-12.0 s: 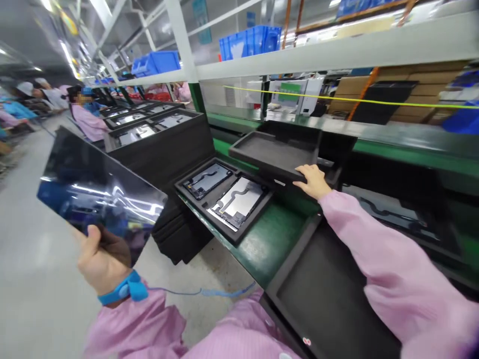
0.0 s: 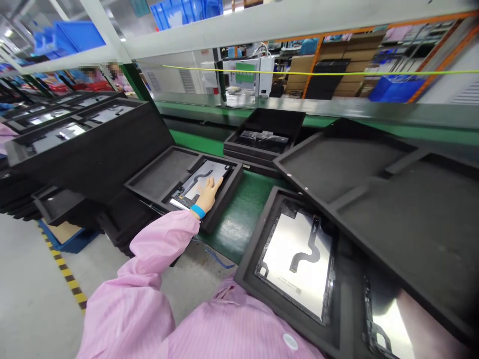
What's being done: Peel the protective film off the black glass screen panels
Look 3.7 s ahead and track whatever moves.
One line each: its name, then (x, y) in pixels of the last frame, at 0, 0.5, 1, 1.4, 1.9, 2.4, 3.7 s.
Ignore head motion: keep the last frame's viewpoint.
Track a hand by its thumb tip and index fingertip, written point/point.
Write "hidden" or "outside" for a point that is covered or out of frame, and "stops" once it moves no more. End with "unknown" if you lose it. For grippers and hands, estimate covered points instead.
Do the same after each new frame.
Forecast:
black glass screen panel with film: (298, 257) (298, 257) (298, 257) (294, 258) (323, 255) hidden outside
left hand: (217, 193)/(221, 179) (223, 200)/(228, 190) (271, 228)/(277, 217) (282, 239)/(287, 219) (274, 231)/(279, 237) unknown

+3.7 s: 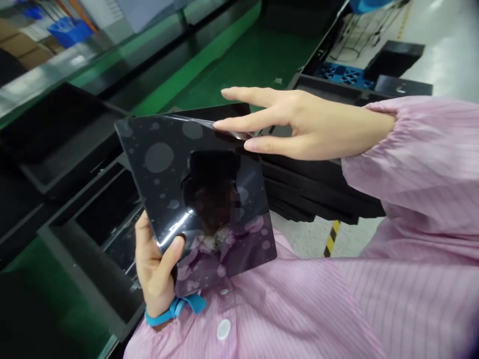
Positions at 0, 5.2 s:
black glass screen panel with film: (201, 199) (84, 194)
left hand: (181, 232)/(154, 203) (9, 315)/outside

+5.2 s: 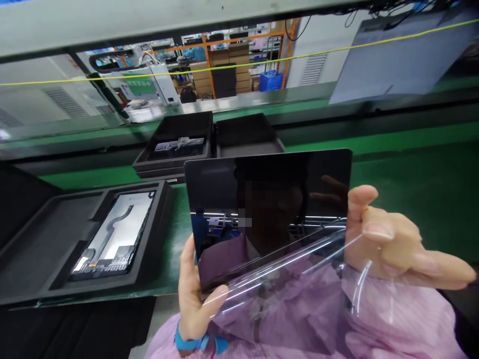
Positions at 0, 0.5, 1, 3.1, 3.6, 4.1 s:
black glass screen panel with film: (269, 219) (255, 252) (264, 271) (172, 215) (23, 221) (43, 241)
left hand: (224, 276)/(190, 235) (203, 234)/(204, 208) (197, 233)/(196, 207) (127, 231)/(126, 211) outside (36, 215)/(34, 209)

